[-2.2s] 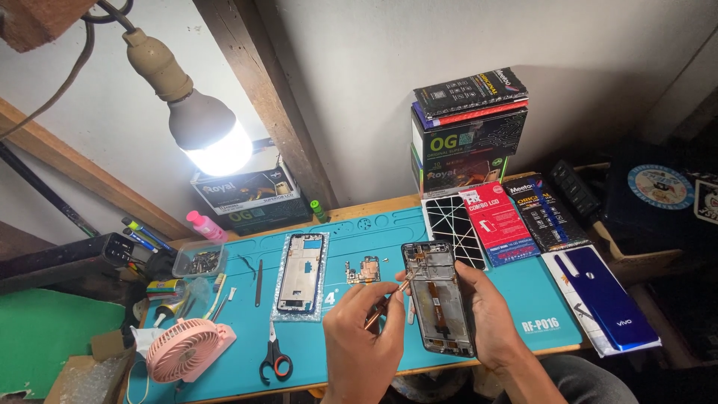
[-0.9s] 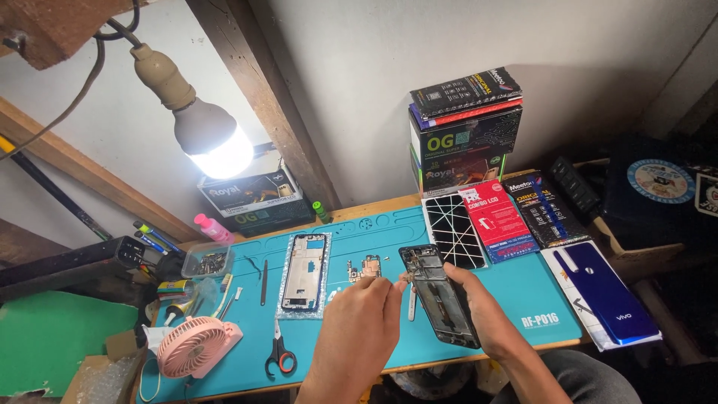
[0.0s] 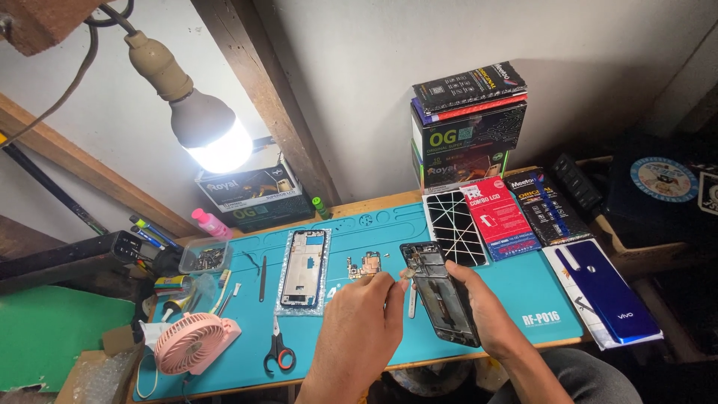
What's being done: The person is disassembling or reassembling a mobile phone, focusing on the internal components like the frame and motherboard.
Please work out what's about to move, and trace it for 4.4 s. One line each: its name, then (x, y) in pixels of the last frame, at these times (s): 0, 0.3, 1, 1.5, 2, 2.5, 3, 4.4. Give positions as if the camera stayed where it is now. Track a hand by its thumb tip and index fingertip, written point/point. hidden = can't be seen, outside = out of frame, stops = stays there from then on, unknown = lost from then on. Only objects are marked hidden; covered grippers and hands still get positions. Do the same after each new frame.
slim metal screwdriver: (402, 281) (392, 292) (350, 302) (338, 309) (327, 317) (385, 299) (390, 296) (396, 294)
left hand: (408, 289)/(394, 294) (411, 293)/(398, 282) (350, 318)/(350, 277) (341, 323)/(338, 334) (329, 315)/(331, 308) (405, 291)/(405, 274) (408, 289)/(408, 273) (409, 292)/(404, 289)
right hand: (451, 262)/(423, 274) (451, 262)/(425, 276) (462, 250)/(416, 255) (463, 250)/(419, 251) (462, 249)/(419, 252) (457, 256)/(432, 259) (457, 257)/(431, 261) (446, 262)/(412, 274)

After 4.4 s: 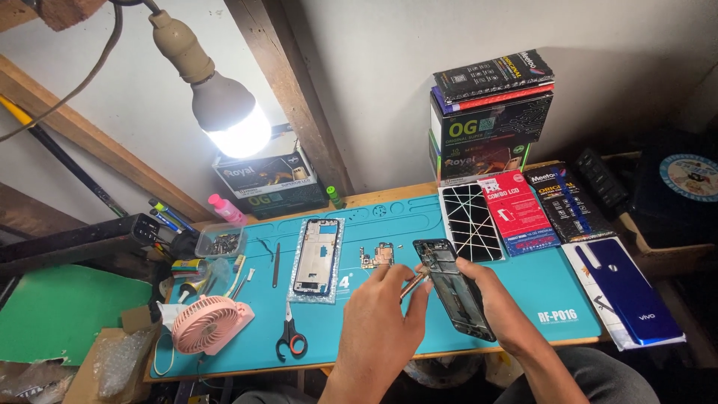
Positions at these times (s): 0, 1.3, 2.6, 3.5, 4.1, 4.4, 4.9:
opened phone chassis with orange flex cable: (454, 290) (454, 286) (453, 286) (446, 296) (448, 299) (447, 305) (444, 304)
slim metal screwdriver: (409, 287) (374, 298) (331, 311) (343, 300) (274, 306) (273, 299) (272, 308)
left hand: (422, 285)/(417, 282) (377, 302)/(374, 273) (335, 314)/(339, 293) (345, 312)/(342, 297) (277, 306)/(274, 289) (278, 303)/(274, 290) (376, 284)/(373, 273)
right hand: (461, 257)/(426, 267) (472, 246)/(425, 255) (475, 245)/(425, 248) (467, 249)/(418, 258) (465, 251)/(420, 258) (461, 253)/(416, 263) (466, 260)/(420, 267)

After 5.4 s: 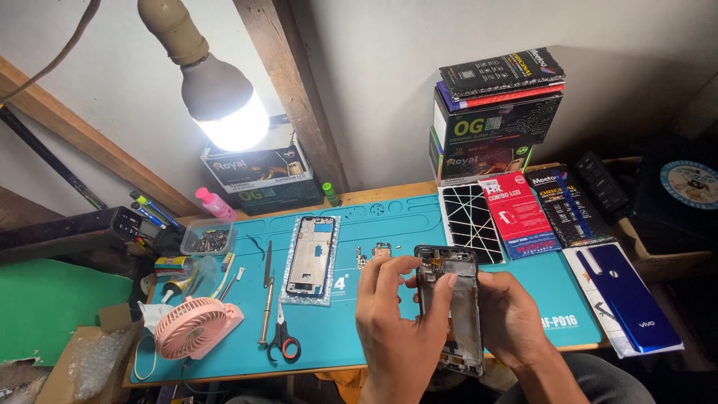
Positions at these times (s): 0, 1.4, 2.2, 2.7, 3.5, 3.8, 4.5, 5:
opened phone chassis with orange flex cable: (453, 310) (444, 316) (443, 322) (446, 323) (448, 320) (448, 322) (444, 318) (455, 319)
left hand: (449, 277)/(420, 266) (418, 269)/(424, 275) (415, 270)/(419, 278) (414, 271)/(419, 280) (413, 271)/(417, 280) (416, 272)/(420, 280) (409, 270)/(414, 275) (403, 267)/(405, 266)
right hand: (482, 273)/(443, 275) (466, 280)/(427, 275) (464, 280)/(427, 276) (466, 276)/(427, 277) (470, 274)/(428, 276) (470, 275)/(428, 277) (468, 279)/(424, 272) (476, 270)/(426, 270)

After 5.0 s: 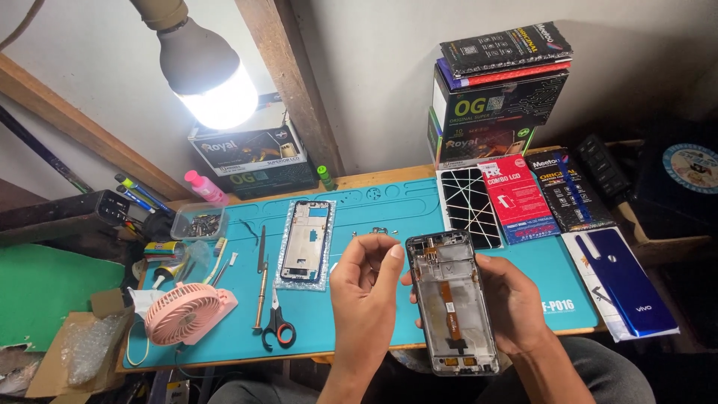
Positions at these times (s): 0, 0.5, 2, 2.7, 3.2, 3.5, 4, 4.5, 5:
opened phone chassis with orange flex cable: (452, 303) (464, 306) (464, 285) (448, 288) (496, 257) (503, 265) (495, 273) stops
curved silver tweezers: hidden hidden hidden hidden (421, 260) (421, 260) (424, 251) (416, 234) (459, 254)
left hand: (400, 250)/(403, 249) (411, 257)/(413, 239) (398, 258)/(403, 244) (262, 304)/(265, 296) (286, 279)/(288, 272) (416, 263)/(406, 264) (421, 264)/(414, 265) (412, 245)/(416, 245) (454, 260)/(457, 258)
right hand: (475, 254)/(424, 254) (480, 249)/(422, 228) (481, 241)/(427, 235) (464, 244)/(421, 227) (531, 227)/(482, 209) (549, 228)/(484, 215) (525, 226)/(482, 203) (504, 228)/(474, 225) (485, 238)/(475, 218)

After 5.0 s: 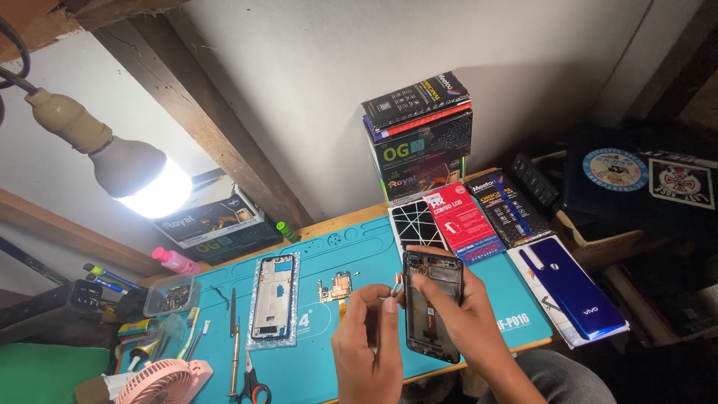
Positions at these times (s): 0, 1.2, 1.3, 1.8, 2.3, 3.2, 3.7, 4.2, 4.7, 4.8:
opened phone chassis with orange flex cable: (432, 307) (438, 291) (440, 293) (440, 309) (439, 326) stops
curved silver tweezers: (393, 295) (394, 305) (397, 309) (394, 302) (394, 297) (390, 297) stops
left hand: (389, 301)/(396, 298) (400, 305)/(402, 309) (404, 309)/(405, 313) (405, 300)/(404, 304) (409, 294)/(408, 295) stops
right hand: (417, 275)/(410, 257) (417, 290)/(411, 257) (418, 292)/(414, 259) (431, 269)/(416, 251) (461, 254)/(411, 243) (456, 258)/(420, 271) (456, 258)/(421, 272) (455, 256)/(404, 256) stops

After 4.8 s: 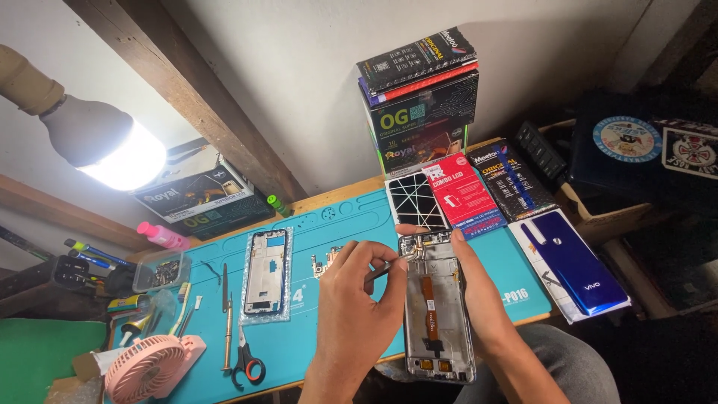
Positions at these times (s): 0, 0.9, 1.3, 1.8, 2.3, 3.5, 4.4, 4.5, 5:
opened phone chassis with orange flex cable: (435, 305) (434, 305) (438, 306) (441, 309) (433, 309) (415, 302) (418, 306) stops
curved silver tweezers: (383, 269) (383, 269) (384, 268) (385, 268) (384, 271) (364, 261) stops
left hand: (403, 265)/(402, 265) (401, 266)/(398, 266) (400, 264)/(397, 267) (401, 266)/(396, 270) (397, 266)/(393, 270) (391, 260)/(396, 267) (385, 262)/(389, 274) stops
right hand: (452, 228)/(397, 227) (446, 233)/(397, 223) (453, 230)/(396, 226) (452, 228)/(392, 231) (448, 235)/(393, 229) (421, 262)/(388, 228) (435, 259)/(387, 237) (437, 258)/(387, 237) (443, 246)/(389, 237)

